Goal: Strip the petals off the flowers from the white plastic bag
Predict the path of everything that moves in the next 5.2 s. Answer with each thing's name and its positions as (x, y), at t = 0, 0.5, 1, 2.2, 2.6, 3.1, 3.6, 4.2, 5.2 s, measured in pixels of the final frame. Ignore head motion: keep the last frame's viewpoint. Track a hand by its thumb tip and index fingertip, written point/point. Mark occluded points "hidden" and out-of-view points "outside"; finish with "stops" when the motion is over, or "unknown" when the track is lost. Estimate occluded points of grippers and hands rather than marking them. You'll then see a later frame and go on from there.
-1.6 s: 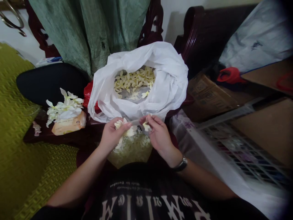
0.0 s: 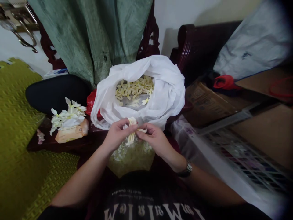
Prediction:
left hand: (137, 125)/(136, 126) (138, 125)/(128, 130) (138, 128)/(128, 128) (138, 124)/(131, 125) (139, 127)/(132, 127) (129, 119)/(125, 123) (137, 124)/(133, 127) (142, 134)/(138, 132) (134, 125)/(132, 126)
right hand: (134, 132)/(136, 133) (138, 128)/(135, 124) (148, 116)/(147, 121) (138, 124)/(137, 122) (137, 123)/(134, 121) (151, 114)/(148, 118) (142, 121)/(139, 119) (138, 125)/(138, 126) (135, 128)/(138, 127)

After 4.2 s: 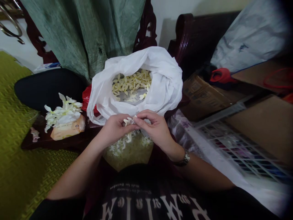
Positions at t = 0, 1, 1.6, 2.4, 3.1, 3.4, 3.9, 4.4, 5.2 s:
left hand: (140, 127)/(136, 126) (131, 119)/(130, 120) (134, 119)/(131, 121) (133, 118)/(124, 122) (134, 121)/(132, 117) (133, 120)/(129, 121) (139, 124)/(132, 122) (135, 120)/(135, 122) (136, 124)/(131, 124)

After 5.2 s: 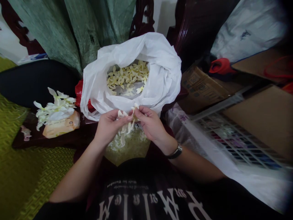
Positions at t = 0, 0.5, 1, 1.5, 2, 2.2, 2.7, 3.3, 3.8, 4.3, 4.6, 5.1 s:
white flower cluster: (128, 122) (129, 116) (125, 124) (126, 124) (128, 124) (132, 121) (135, 123) (126, 131) (126, 133) (137, 130) (138, 129) (134, 128)
left hand: (132, 119)/(127, 119) (122, 113)/(120, 112) (127, 115)/(123, 117) (128, 118)/(126, 119) (129, 118)/(124, 121) (127, 117)/(123, 120) (124, 115)/(124, 116) (126, 123)/(123, 127) (121, 125)/(117, 130) (122, 123)/(113, 132) (118, 121)/(110, 132) (123, 122)/(116, 128)
right hand: (134, 109)/(133, 113) (142, 103)/(141, 107) (129, 120)/(130, 122) (132, 122)/(131, 123) (133, 120)/(132, 122) (141, 114)/(140, 116) (146, 120)/(146, 123) (130, 130)/(131, 134) (132, 135)/(131, 136) (137, 125)/(136, 127) (136, 122)/(135, 125) (134, 121)/(133, 123)

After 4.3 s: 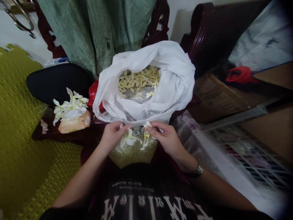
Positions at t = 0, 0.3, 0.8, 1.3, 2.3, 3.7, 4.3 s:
white flower cluster: (146, 134) (147, 134) (143, 132) (145, 128) (138, 129) (143, 127) (144, 125)
left hand: (132, 126)/(122, 134) (128, 124)/(119, 134) (132, 125)/(125, 130) (126, 126)/(126, 123) (140, 129)/(139, 129) (134, 126)/(130, 129) (144, 128)/(143, 127)
right hand: (146, 130)/(145, 131) (146, 127)/(144, 130) (143, 125)/(142, 127) (147, 122)/(145, 123) (140, 127)/(138, 123) (144, 121)/(143, 123) (143, 122)/(138, 119)

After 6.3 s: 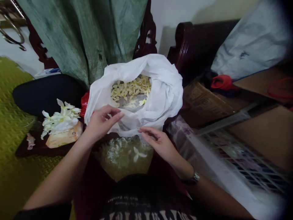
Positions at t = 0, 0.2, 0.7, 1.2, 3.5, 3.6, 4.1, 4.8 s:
white flower with yellow center: (143, 102) (143, 102) (142, 96) (140, 89) hidden hidden (136, 123) (139, 126)
left hand: (125, 116)/(122, 114) (136, 103)/(135, 103) (142, 100)/(142, 99) (136, 90)/(136, 91) unknown
right hand: (142, 135)/(139, 130) (147, 134)/(144, 131) (160, 131)/(156, 128) (156, 108)/(147, 107) (137, 112)/(128, 104) (140, 109)/(130, 102) (136, 113)/(135, 105) (133, 123)/(136, 105)

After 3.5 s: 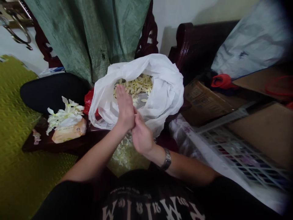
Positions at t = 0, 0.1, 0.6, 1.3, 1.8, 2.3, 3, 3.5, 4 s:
white flower with yellow center: hidden hidden (139, 119) (142, 121) (134, 126) (133, 129) (138, 133) (142, 134) (140, 129)
right hand: (140, 108)/(131, 100) (143, 105)/(133, 99) (138, 109)/(138, 102) (137, 118)/(139, 101) (136, 124)/(136, 123) (135, 127)/(134, 127) (139, 132)/(139, 134) (144, 133)/(143, 133) (142, 127)/(140, 129)

